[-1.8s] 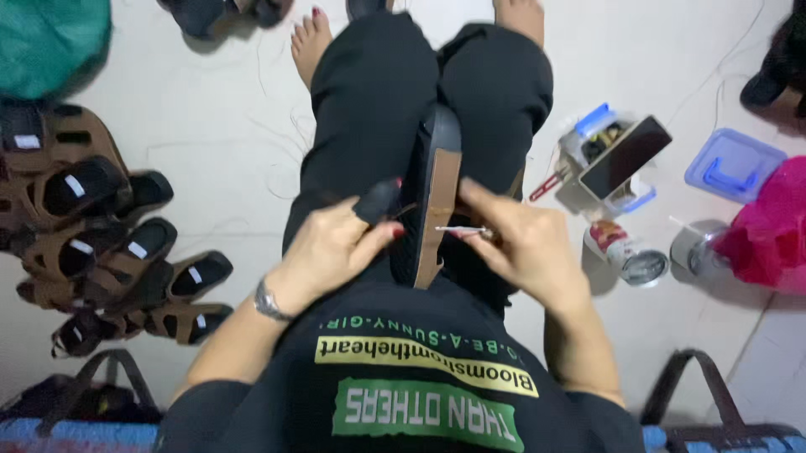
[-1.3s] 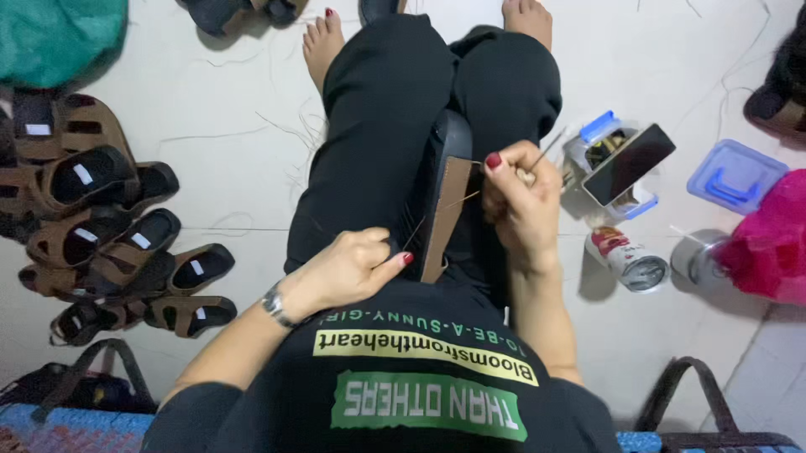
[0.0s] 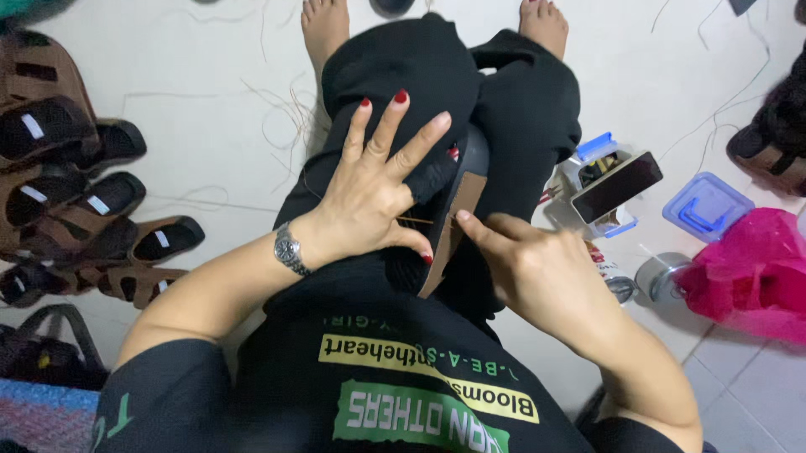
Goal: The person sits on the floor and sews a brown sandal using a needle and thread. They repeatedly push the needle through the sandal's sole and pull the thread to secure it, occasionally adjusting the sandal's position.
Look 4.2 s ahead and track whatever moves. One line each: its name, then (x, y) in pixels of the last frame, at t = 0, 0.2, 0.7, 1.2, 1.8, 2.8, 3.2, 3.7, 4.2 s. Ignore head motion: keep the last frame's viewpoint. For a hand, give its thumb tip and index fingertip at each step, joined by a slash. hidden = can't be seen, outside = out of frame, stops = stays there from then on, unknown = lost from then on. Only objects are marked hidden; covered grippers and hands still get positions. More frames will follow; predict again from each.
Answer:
sewing awl needle: hidden hidden (467, 208) (497, 239) (496, 255) (562, 209) hidden hidden hidden
tan sewing thread: (418, 220) (416, 224) (435, 203) (415, 199) (474, 223) (481, 223) (429, 203) (423, 216) (422, 215)
left hand: (429, 263)/(403, 190) (437, 265)/(393, 205) (429, 234)/(434, 208) (430, 262)/(403, 166) (445, 256)/(430, 185) (426, 234)/(391, 218) (253, 135)/(240, 167) (428, 256)/(387, 199) (447, 259)/(397, 191)
right hand: (503, 259)/(461, 209) (471, 243)/(454, 211) (485, 224)/(480, 218) (471, 245)/(482, 216) (503, 265)/(508, 269) (523, 211)/(513, 216) (594, 196)/(596, 172) (503, 239)/(472, 212) (500, 245)/(459, 205)

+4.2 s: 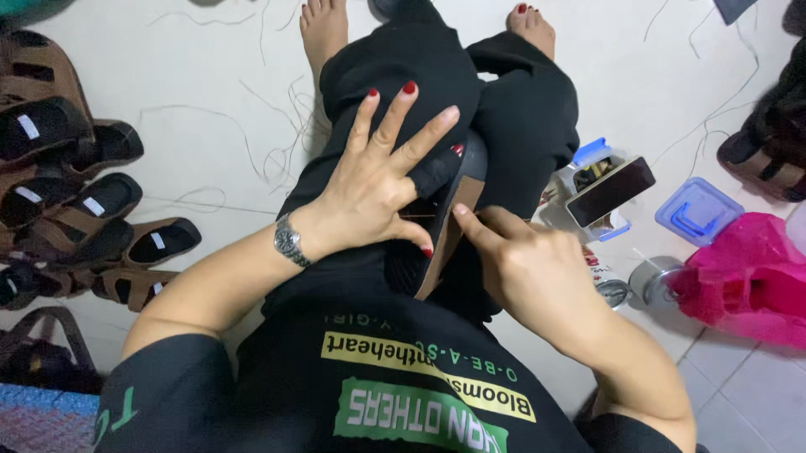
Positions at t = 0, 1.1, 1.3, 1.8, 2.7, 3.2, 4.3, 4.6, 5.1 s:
brown sandal with black sole: (448, 219) (443, 217) (443, 217) (445, 220) (449, 216) (465, 224) (465, 224) (465, 224) (447, 221)
sewing awl needle: hidden (507, 245) hidden hidden (495, 244) (502, 278) hidden hidden hidden
tan sewing thread: (422, 216) (409, 202) (411, 206) (421, 215) (459, 225) (472, 233) (430, 225) (407, 201) (419, 214)
left hand: (446, 259)/(397, 192) (321, 137)/(287, 174) (393, 218)/(337, 186) (431, 262)/(403, 192) (434, 249)/(415, 203) (423, 235)/(421, 191) (414, 250)/(376, 261) (272, 139)/(254, 165) (429, 255)/(393, 200)
right hand: (498, 245)/(458, 206) (533, 272)/(512, 232) (506, 235)/(473, 209) (481, 246)/(456, 205) (526, 276)/(507, 249) (511, 280)/(492, 279) (503, 175)/(503, 186) (582, 211)/(576, 183) (501, 233)/(468, 211)

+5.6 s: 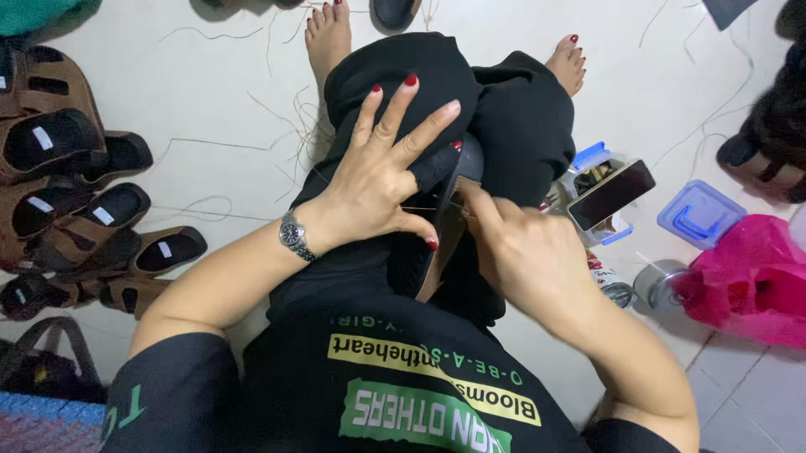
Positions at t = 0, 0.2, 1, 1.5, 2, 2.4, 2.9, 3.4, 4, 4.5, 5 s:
sewing awl needle: hidden (473, 208) (530, 258) (499, 245) (476, 240) (505, 239) (588, 172) hidden hidden hidden (478, 196)
tan sewing thread: (426, 210) (433, 205) (476, 226) (437, 204) (465, 220) (430, 194) (437, 221) (424, 212) (427, 208) (432, 207) (446, 188)
left hand: (445, 251)/(400, 188) (432, 206)/(390, 206) (439, 242)/(407, 218) (437, 223)/(430, 179) (435, 215)/(428, 201) (406, 199)/(406, 162) (426, 246)/(388, 253) (389, 211)/(343, 74) (441, 250)/(396, 195) (445, 250)/(392, 196) (439, 220)/(443, 198)
right hand: (480, 219)/(463, 184) (487, 224)/(486, 215) (560, 282)/(535, 245) (505, 258)/(512, 257) (497, 244)/(485, 225) (497, 234)/(501, 180) (545, 156)/(537, 163) (507, 240)/(481, 211) (520, 244)/(475, 199) (480, 217)/(466, 193) (499, 209)/(496, 206)

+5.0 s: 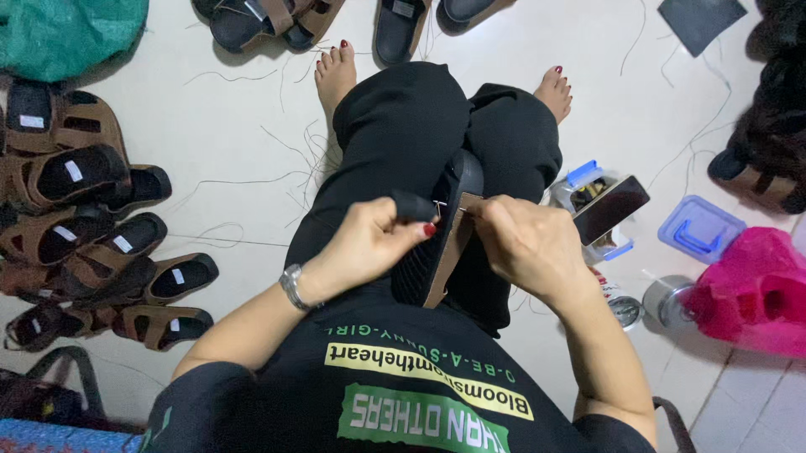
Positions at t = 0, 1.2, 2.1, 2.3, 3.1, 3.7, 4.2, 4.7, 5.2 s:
sewing awl needle: (469, 211) hidden (541, 195) hidden hidden hidden hidden hidden (524, 244)
tan sewing thread: (438, 205) (476, 220) (431, 236) (478, 203) (501, 200) (427, 215) (441, 211) (445, 227) (460, 220)
left hand: (433, 234)/(437, 214) (368, 201)/(358, 184) (419, 267)/(384, 277) (367, 242)/(350, 257) (440, 256)/(397, 203) (438, 242)/(381, 222) (431, 229)/(432, 213) (454, 259)/(419, 238) (436, 255)/(412, 169)
right hand: (489, 223)/(485, 220) (557, 224)/(563, 217) (502, 184)/(501, 191) (551, 191)/(576, 162) (502, 240)/(469, 203) (484, 230)/(479, 204) (485, 218)/(476, 210) (531, 268)/(472, 228) (485, 247)/(499, 214)

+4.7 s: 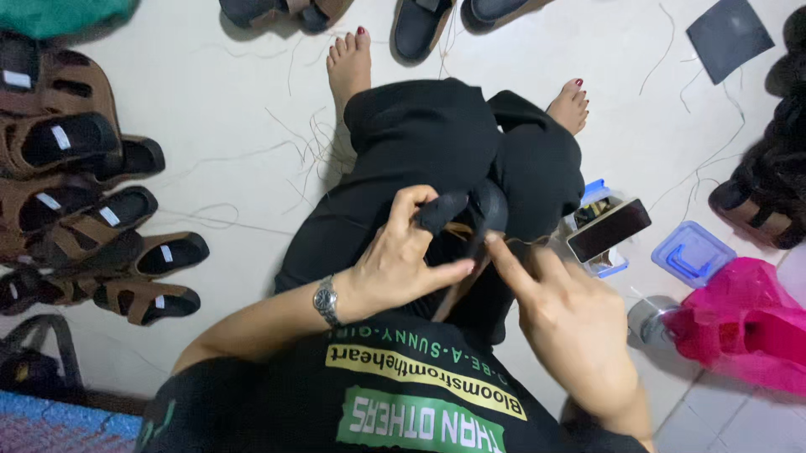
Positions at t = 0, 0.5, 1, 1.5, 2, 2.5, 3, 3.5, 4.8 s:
sewing awl needle: hidden (540, 257) (522, 255) (506, 254) (649, 274) (522, 259) (508, 263) (557, 267) hidden
tan sewing thread: (461, 232) (479, 227) (497, 222) (494, 221) (445, 200) (442, 222) (478, 242) (489, 236) (514, 220)
left hand: (466, 265)/(432, 240) (450, 261)/(436, 170) (453, 250)/(443, 205) (445, 242)/(440, 197) (305, 138)/(264, 102) (424, 285)/(448, 259) (428, 215)/(433, 184) (448, 216)/(423, 203) (453, 268)/(414, 210)
right hand: (545, 282)/(490, 237) (500, 256)/(518, 225) (537, 221)/(537, 207) (524, 249)/(515, 238) (664, 270)/(658, 235) (487, 255)/(522, 183) (481, 251)/(482, 251) (507, 267)/(503, 268) (547, 260)/(499, 218)

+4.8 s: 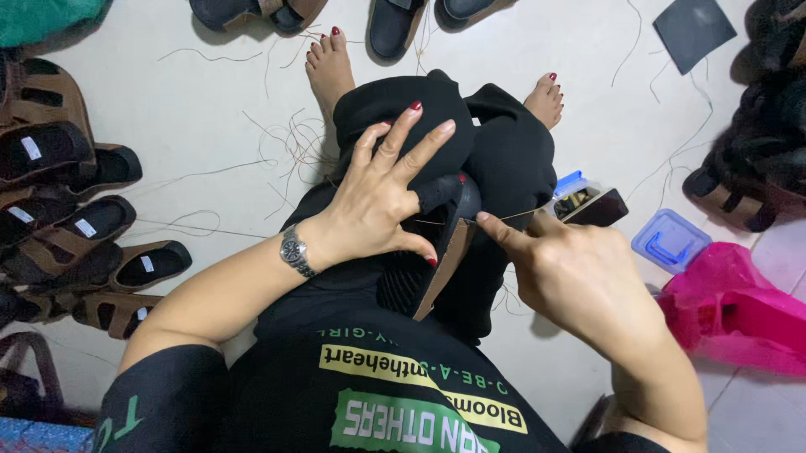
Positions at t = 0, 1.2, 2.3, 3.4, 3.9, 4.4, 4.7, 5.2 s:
sewing awl needle: hidden hidden (595, 232) (634, 265) (548, 233) (533, 200) hidden hidden
tan sewing thread: (497, 218) (471, 222) (486, 209) (468, 212) (447, 218) (430, 234) (441, 198) (503, 193)
left hand: (440, 267)/(398, 212) (439, 248)/(420, 212) (428, 228)/(421, 190) (329, 174)/(322, 174) (401, 260)/(407, 267) (410, 264)/(377, 279) (277, 204)/(278, 226) (452, 270)/(409, 238)
right hand: (531, 255)/(483, 216) (559, 275)/(512, 227) (543, 244)/(556, 231) (639, 217)/(635, 225) (510, 228)/(499, 242) (499, 173)/(498, 181) (569, 193)/(596, 155) (512, 239)/(476, 215)

